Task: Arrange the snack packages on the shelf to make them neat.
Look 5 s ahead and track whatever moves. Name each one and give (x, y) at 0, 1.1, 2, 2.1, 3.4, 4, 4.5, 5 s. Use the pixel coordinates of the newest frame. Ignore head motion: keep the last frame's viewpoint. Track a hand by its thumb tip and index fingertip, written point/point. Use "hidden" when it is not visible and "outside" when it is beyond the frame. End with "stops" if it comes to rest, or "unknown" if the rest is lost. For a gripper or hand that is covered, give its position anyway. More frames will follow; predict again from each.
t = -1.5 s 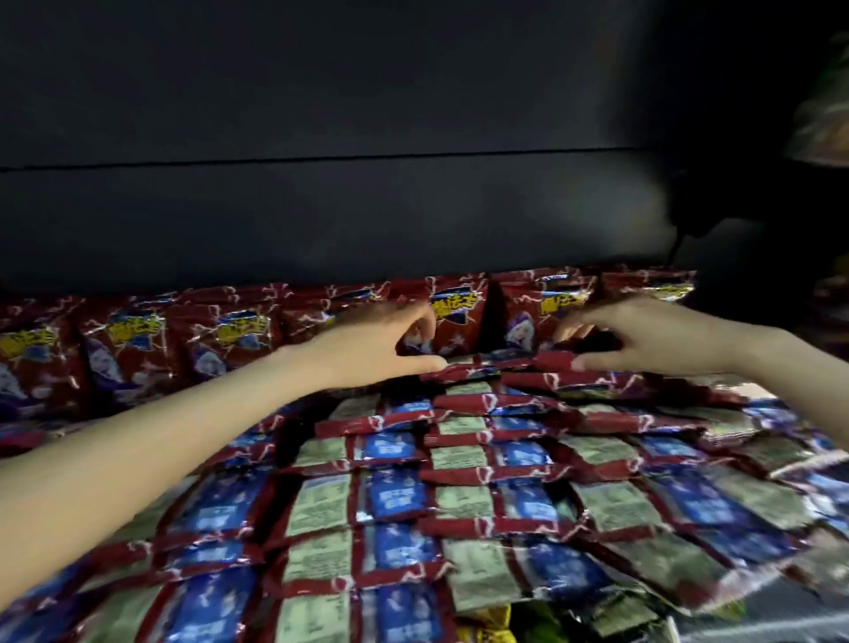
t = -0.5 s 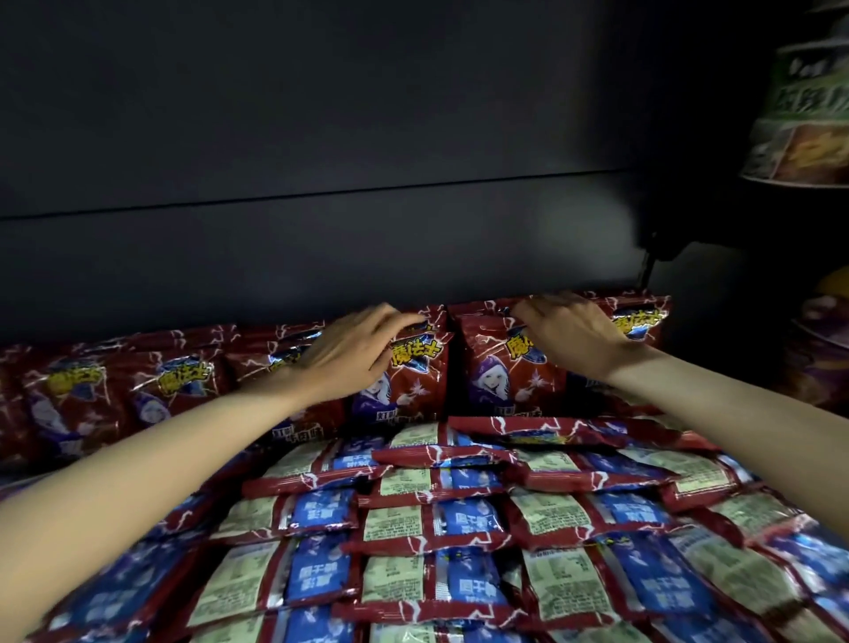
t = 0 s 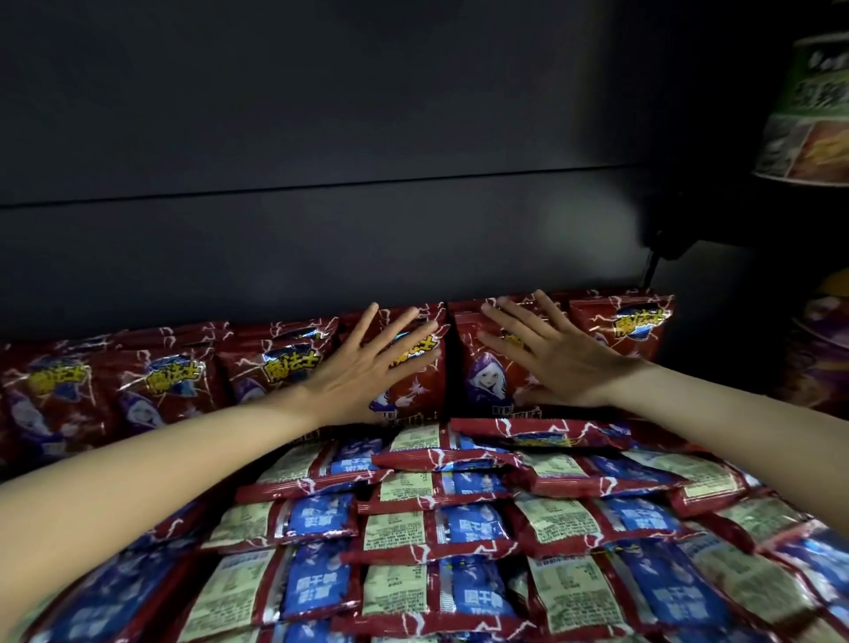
dark red snack packet: (657, 435) (657, 435) (659, 372) (651, 366) hidden hidden hidden hidden
dark red snack packet: (541, 432) (541, 432) (562, 435) (560, 435) (527, 384) (537, 387) (533, 383) (523, 382)
dark red snack packet: hidden (700, 431) (700, 431) (700, 431) (633, 379) (638, 374) (635, 375) (617, 375)
left hand: (398, 422)/(431, 337) (538, 417)/(548, 378) (545, 463)/(552, 414) (542, 463)/(551, 415) (548, 343)/(555, 317) (525, 422)/(584, 334) (527, 442)/(585, 373) (517, 440)/(571, 370)
right hand: (517, 401)/(491, 329) (686, 396)/(662, 373) (641, 329)/(597, 308) (641, 353)/(605, 333) (633, 318)/(625, 311) (644, 319)/(634, 312) (629, 406)/(593, 341) (619, 407)/(579, 334)

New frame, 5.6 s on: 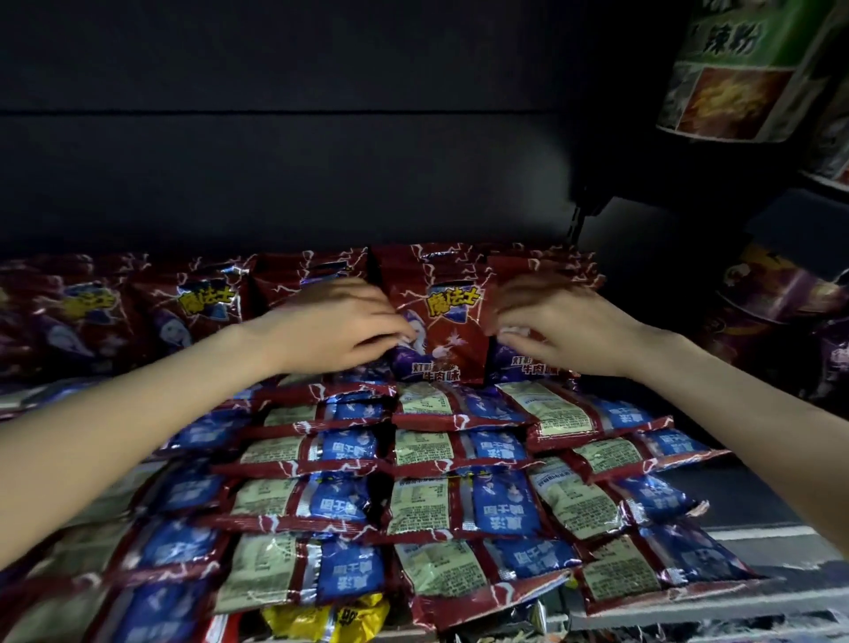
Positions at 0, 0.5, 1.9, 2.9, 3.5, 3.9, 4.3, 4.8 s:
dark red snack packet: hidden (196, 402) (194, 345) (198, 342) (201, 339) (186, 333) stops
dark red snack packet: (325, 384) (314, 384) (300, 334) (300, 332) (309, 334) (289, 326) stops
left hand: (400, 340)/(417, 330) (160, 441)/(201, 385) (176, 394)/(219, 322) (183, 383)/(223, 313) (198, 383)/(221, 306) (156, 351)/(186, 302) outside outside
right hand: (498, 337)/(482, 328) (318, 401)/(306, 364) (328, 357)/(269, 304) (307, 353)/(250, 288) (368, 316)/(274, 294) (259, 340)/(245, 322) (0, 402)/outside (8, 361)/outside

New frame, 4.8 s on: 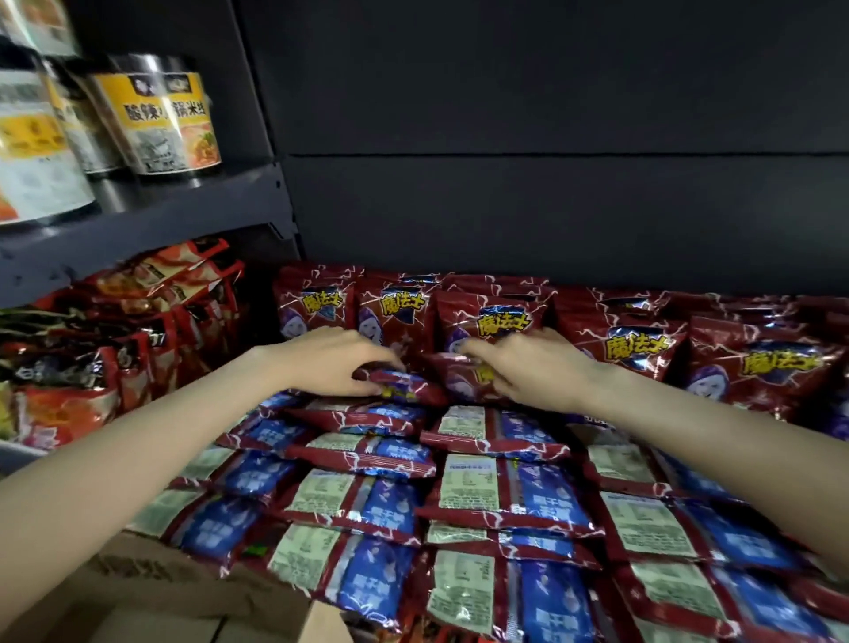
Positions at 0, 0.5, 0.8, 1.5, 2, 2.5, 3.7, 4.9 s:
dark red snack packet: (391, 384) (390, 363) (384, 353) (394, 348) (399, 347) (385, 335) hidden hidden
dark red snack packet: (480, 375) (483, 368) (478, 358) (488, 356) (489, 355) (494, 346) stops
dark red snack packet: hidden hidden hidden hidden hidden (275, 370) (317, 337) (301, 309)
dark red snack packet: (361, 416) (361, 416) (361, 416) (361, 416) (361, 416) (364, 410) (393, 348) (380, 316)
dark red snack packet: hidden hidden hidden hidden hidden (268, 399) (268, 399) (296, 364)
dark red snack packet: (361, 453) (361, 453) (361, 453) (361, 453) (361, 453) (361, 453) (361, 453) (382, 375)
left hand: (387, 383)/(408, 356) (393, 378)/(422, 327) (392, 357)/(410, 298) (402, 390)/(429, 293) (414, 387)/(430, 287) (272, 382)/(289, 348) (328, 348)/(342, 276) (280, 334)/(294, 328)
right hand: (489, 363)/(453, 337) (483, 350)/(460, 309) (474, 333)/(463, 288) (495, 398)/(465, 319) (488, 387)/(456, 313) (351, 410)/(350, 382) (391, 365)/(380, 316) (380, 340)/(387, 330)

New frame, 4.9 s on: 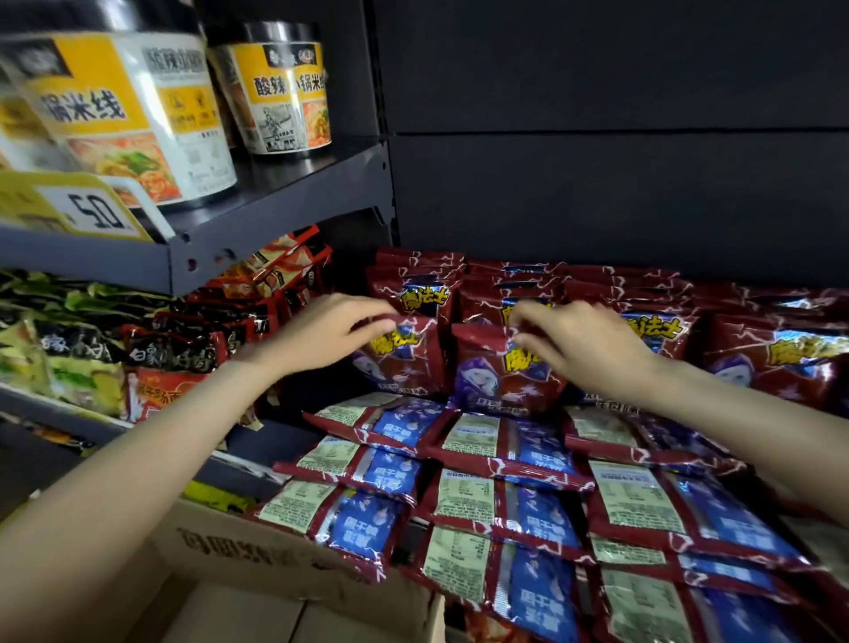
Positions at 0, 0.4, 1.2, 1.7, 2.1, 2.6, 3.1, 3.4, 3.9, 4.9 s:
dark red snack packet: (402, 355) (415, 336) (409, 338) (403, 338) (403, 338) (403, 338) (403, 338) (403, 338) (403, 338) hidden
dark red snack packet: (507, 371) (512, 355) (502, 357) (505, 348) (505, 348) (505, 348) (505, 348) (505, 348) (505, 348) hidden
dark red snack packet: (643, 437) (643, 437) (643, 437) (643, 437) (661, 445) (647, 391) (655, 383) (662, 378) outside outside
dark red snack packet: (813, 480) (813, 480) (813, 480) (813, 480) (841, 492) (790, 406) (782, 404) (805, 404) outside outside
left hand: (396, 324)/(402, 318) (435, 312)/(440, 272) (417, 392)/(449, 292) (453, 341)/(468, 313) (679, 479)/(668, 423) (644, 341)/(640, 320) (618, 437)/(671, 332) (616, 426)/(661, 326) (773, 402)/(777, 335) outside
right hand: (510, 334)/(512, 323) (519, 330)/(515, 304) (506, 419)/(486, 320) (589, 390)/(559, 373) outside (829, 342)/(816, 333) (738, 441)/(723, 336) (756, 434)/(734, 336) outside outside

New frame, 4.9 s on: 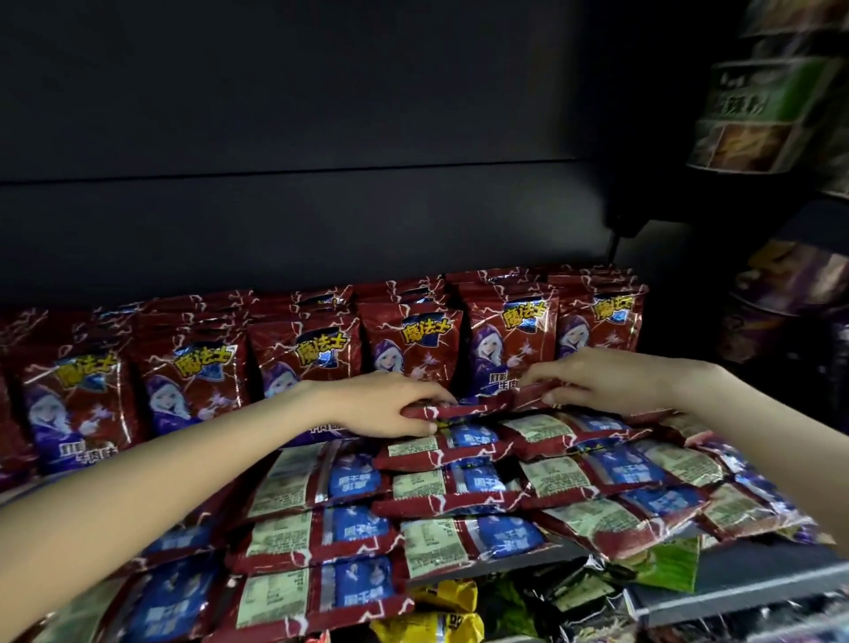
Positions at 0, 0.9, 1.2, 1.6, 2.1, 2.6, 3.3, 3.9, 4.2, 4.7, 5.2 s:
dark red snack packet: (458, 407) (412, 360) (413, 358) (413, 359) (419, 354) stops
dark red snack packet: (564, 394) (507, 353) (510, 357) (506, 353) (506, 353) (506, 353) (506, 353) (506, 353) (506, 353) hidden hidden
dark red snack packet: hidden hidden hidden (618, 394) (641, 398) (632, 368) (595, 344) (619, 346) (619, 346) hidden hidden
dark red snack packet: (568, 431) (568, 431) (568, 431) (568, 431) (568, 431) (568, 431) (568, 431) (568, 430) (557, 419) (512, 369) (511, 366)
dark red snack packet: hidden hidden hidden hidden (714, 418) (714, 418) (714, 418) (689, 421) (700, 413) (614, 364) (602, 357)
left hand: (439, 426)/(457, 397) (412, 408)/(447, 334) (416, 408)/(445, 329) (425, 386)/(449, 332) (466, 383)/(470, 333) (471, 386)/(472, 337) (471, 381)/(473, 332) (593, 453)/(571, 429) (569, 426)/(558, 410) (522, 335)/(515, 294) (516, 433)/(546, 343)
right hand: (539, 394)/(514, 383) (505, 381)/(491, 321) (538, 406)/(489, 319) (523, 358)/(497, 303) (650, 397)/(643, 386) (627, 363)/(624, 355) (577, 306)/(565, 285) (739, 421)/(708, 412) (707, 416)/(708, 408) (617, 305)/(608, 293) (618, 413)/(572, 354)

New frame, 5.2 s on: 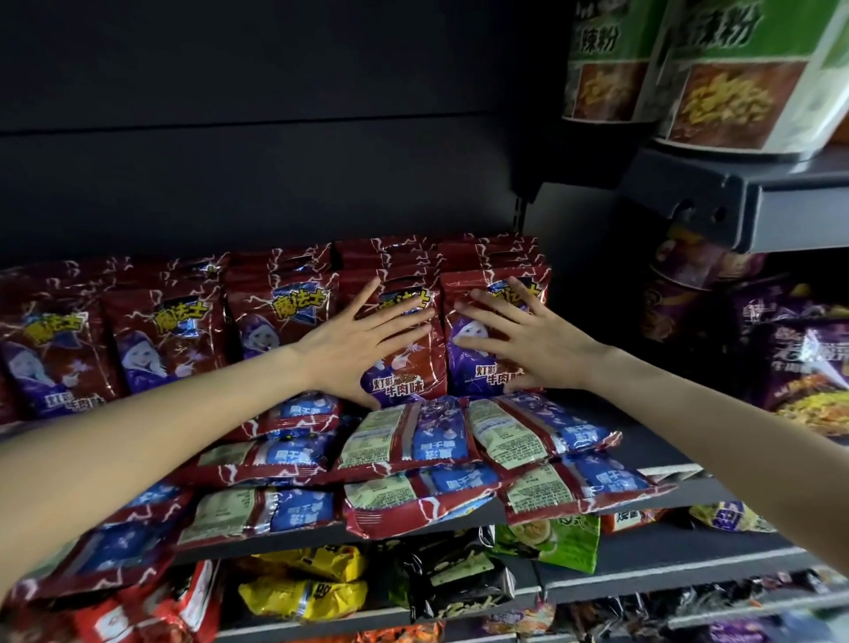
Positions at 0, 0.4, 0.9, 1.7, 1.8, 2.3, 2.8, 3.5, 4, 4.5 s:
dark red snack packet: (494, 331) (498, 329) (507, 318) (507, 318) (507, 318) (507, 318) (507, 318) (507, 318) hidden hidden
dark red snack packet: hidden hidden hidden (138, 414) (144, 388) (166, 370) (169, 359) (177, 356) stops
dark red snack packet: (285, 415) (285, 415) (285, 415) (257, 398) (262, 376) (287, 352) (300, 348) (297, 341) stops
dark red snack packet: hidden hidden hidden hidden outside outside outside outside outside (61, 368)
left hand: (390, 408)/(426, 315) (393, 396)/(431, 312) (360, 345)/(369, 334) (111, 411)/(133, 395) (106, 355)/(129, 338) (187, 361)/(199, 290) (198, 415)/(198, 307) (39, 375)/(77, 352) outside outside
right hand: (508, 390)/(460, 328) (510, 382)/(459, 326) (464, 345)/(451, 344) (237, 392)/(245, 387) (241, 343)/(245, 338) (280, 320)/(267, 294) (324, 405)/(260, 320) (86, 392)/(100, 381) outside (29, 313)/(33, 296)

